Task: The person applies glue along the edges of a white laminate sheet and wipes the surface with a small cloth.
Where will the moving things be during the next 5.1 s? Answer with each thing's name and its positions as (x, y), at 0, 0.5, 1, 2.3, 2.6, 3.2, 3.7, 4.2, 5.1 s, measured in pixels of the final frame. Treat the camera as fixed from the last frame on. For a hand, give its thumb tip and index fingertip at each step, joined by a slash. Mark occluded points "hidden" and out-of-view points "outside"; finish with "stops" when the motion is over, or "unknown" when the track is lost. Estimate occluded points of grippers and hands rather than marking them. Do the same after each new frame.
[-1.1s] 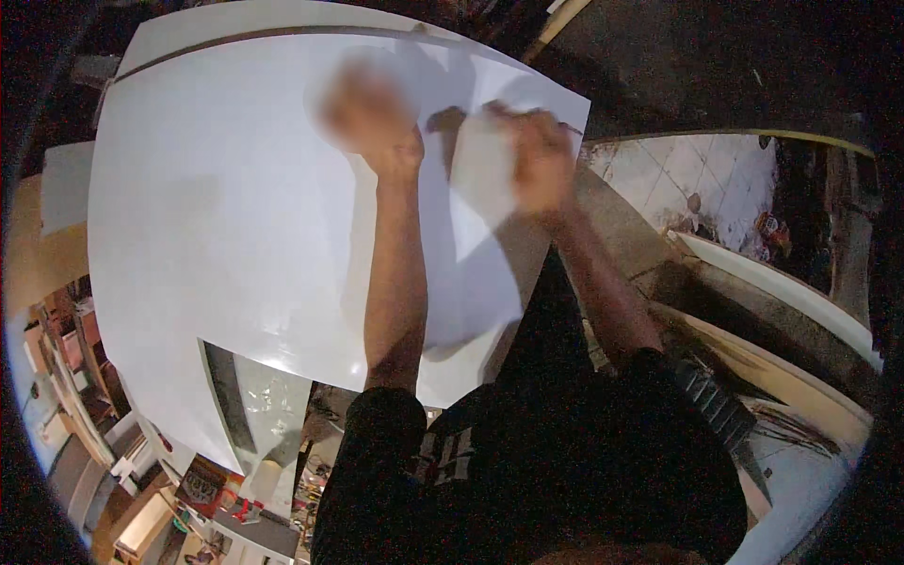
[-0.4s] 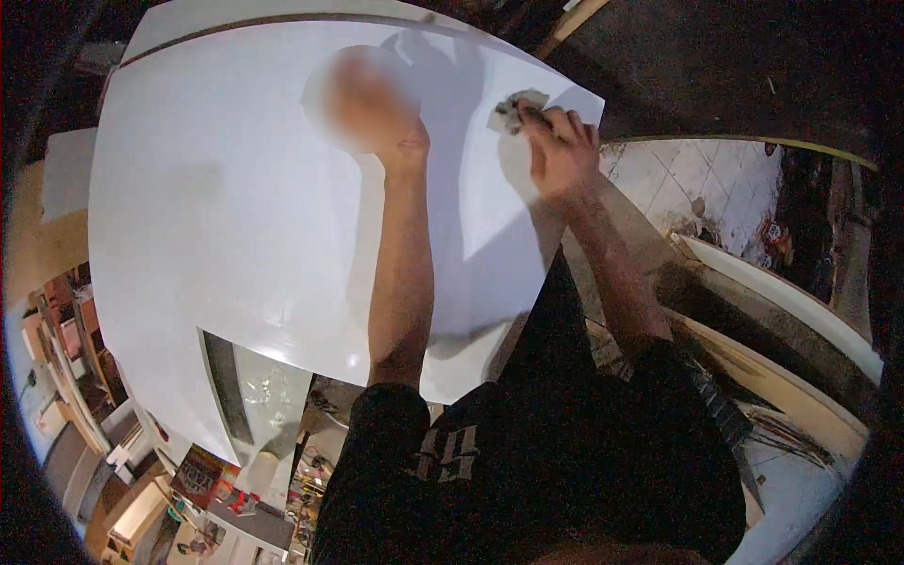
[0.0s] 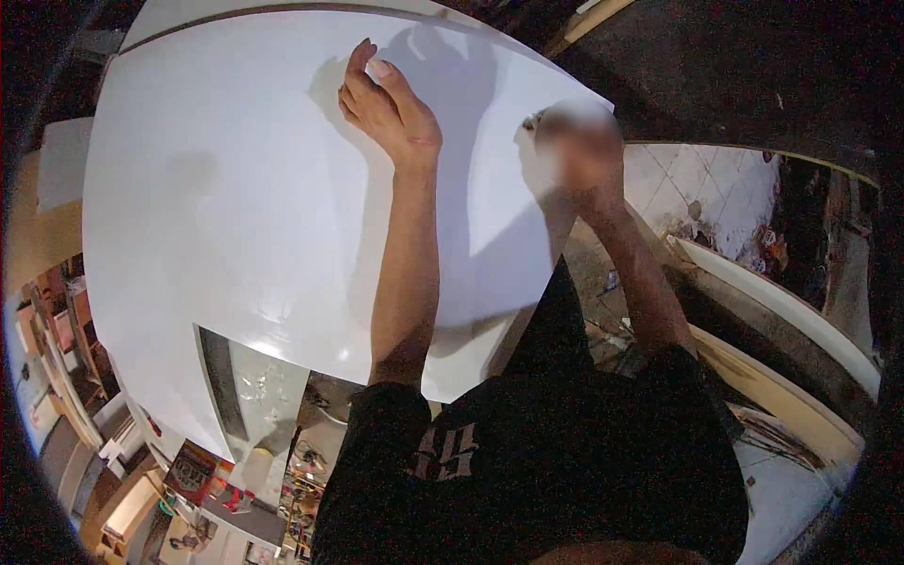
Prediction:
small stained cloth: (544, 126) (553, 112) (549, 69) (600, 136) (600, 130) (599, 131) (629, 158) (607, 161) (607, 157)
left hand: (384, 63)/(375, 46) (389, 61)/(374, 45) (387, 62)/(372, 46) (469, 18)/(425, 14) (459, 20)/(417, 18) (467, 16)/(417, 20) (464, 16)/(421, 24) (453, 22)/(413, 22) (458, 27)/(411, 19)
right hand: (560, 149)/(550, 127) (562, 134)/(553, 119) (563, 110)/(555, 87) (592, 137)/(600, 135) (597, 134)/(601, 133) (599, 136)/(603, 135) (632, 157)/(636, 148) (600, 153)/(605, 154) (602, 148)/(604, 141)

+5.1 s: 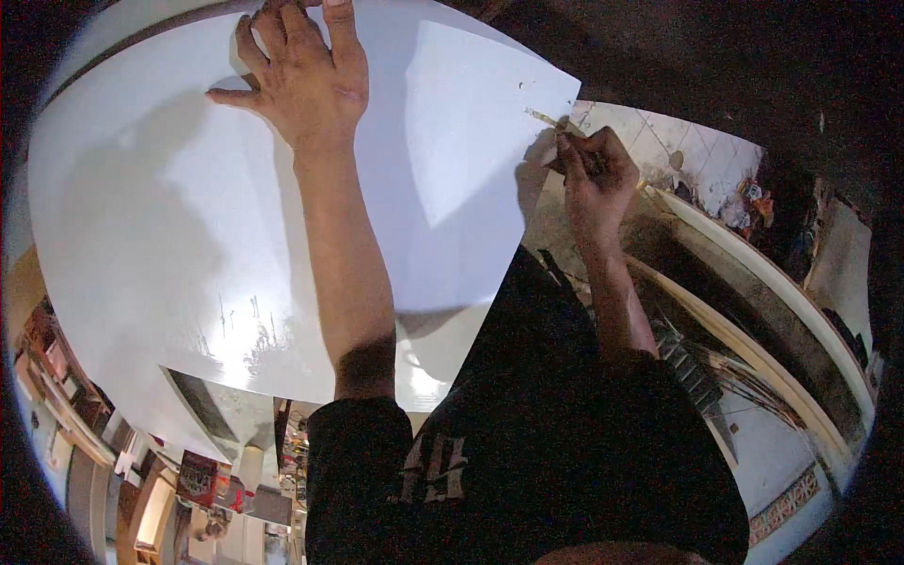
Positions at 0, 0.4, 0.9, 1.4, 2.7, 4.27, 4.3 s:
small stained cloth: (571, 147) (587, 120) (568, 129) (559, 129) (580, 102) (565, 118) (566, 110)
left hand: outside outside/(290, 8) outside/(292, 5) outside/(291, 11) outside stops
right hand: (565, 135)/(568, 125) (575, 129)/(578, 119) (566, 115)/(579, 122) (562, 116)/(572, 129) (570, 102)/(579, 115) (560, 118)/(570, 133) (558, 113)/(569, 129)

